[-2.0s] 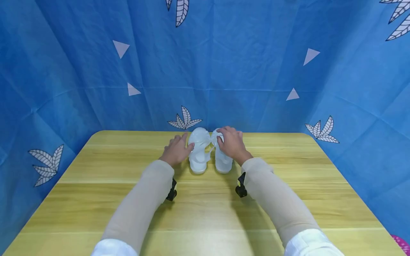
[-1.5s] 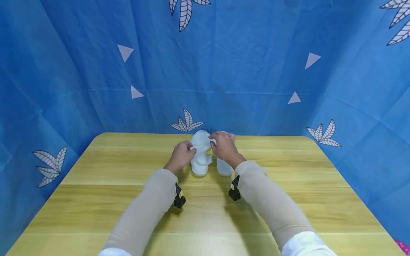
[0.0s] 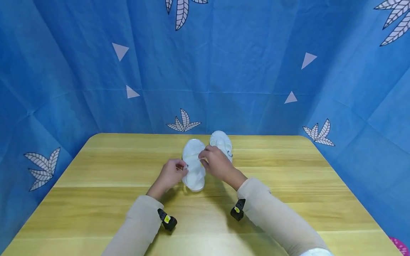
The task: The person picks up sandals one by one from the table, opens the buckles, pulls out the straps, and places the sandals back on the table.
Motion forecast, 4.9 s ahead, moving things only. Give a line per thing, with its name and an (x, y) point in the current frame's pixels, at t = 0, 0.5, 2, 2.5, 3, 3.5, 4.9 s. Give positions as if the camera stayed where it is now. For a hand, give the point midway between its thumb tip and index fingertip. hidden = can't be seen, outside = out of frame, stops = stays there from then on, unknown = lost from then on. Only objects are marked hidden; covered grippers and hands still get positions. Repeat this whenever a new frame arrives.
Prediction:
white translucent sandal: (194, 164) (194, 173) (203, 198) stops
left hand: (189, 168) (190, 179) (194, 199) (192, 207) (190, 208) (190, 206) (194, 202)
right hand: (202, 160) (201, 173) (209, 196) (196, 199) (196, 201) stops

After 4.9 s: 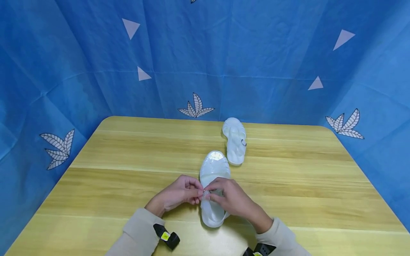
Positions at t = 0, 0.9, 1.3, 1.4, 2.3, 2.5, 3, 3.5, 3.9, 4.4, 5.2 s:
right hand: (206, 194) (206, 192) (206, 190) (206, 190) (206, 189) (209, 187) (211, 187) (211, 191) stops

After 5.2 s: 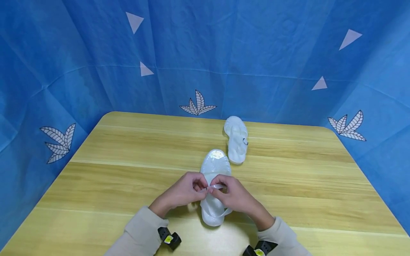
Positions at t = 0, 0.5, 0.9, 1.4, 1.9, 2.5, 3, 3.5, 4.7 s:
white translucent sandal: (215, 187) (215, 187) (215, 187) (215, 186) (215, 187) (214, 188) (214, 188) (214, 187) (205, 162)
left hand: (209, 191) (208, 192) (210, 191) (209, 191) (209, 191) (208, 194) (207, 194) (207, 193) (197, 166)
right hand: (210, 188) (212, 189) (213, 189) (215, 188) (215, 185) (226, 178) (230, 197) (228, 203) (209, 180)

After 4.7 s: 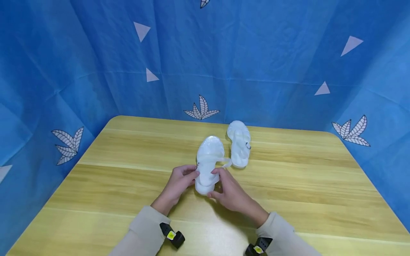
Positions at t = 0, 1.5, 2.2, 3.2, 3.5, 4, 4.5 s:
white translucent sandal: (208, 165) (197, 140) stops
left hand: (200, 169) (193, 143) (196, 135) (230, 132) (237, 132) (240, 132) (236, 135)
right hand: (212, 182) (199, 150) (207, 144) (236, 134) (246, 138) (251, 144) (247, 150)

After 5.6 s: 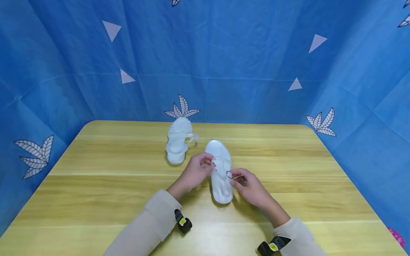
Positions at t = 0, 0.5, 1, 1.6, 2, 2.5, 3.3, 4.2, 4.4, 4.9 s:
white translucent sandal: (220, 171) (220, 184) stops
left hand: (216, 162) (215, 175) (225, 163) (232, 179) (228, 188) stops
right hand: (231, 176) (231, 190) (232, 190) (234, 192) (235, 193) (236, 192) (234, 191) (232, 189) (233, 190) (235, 194)

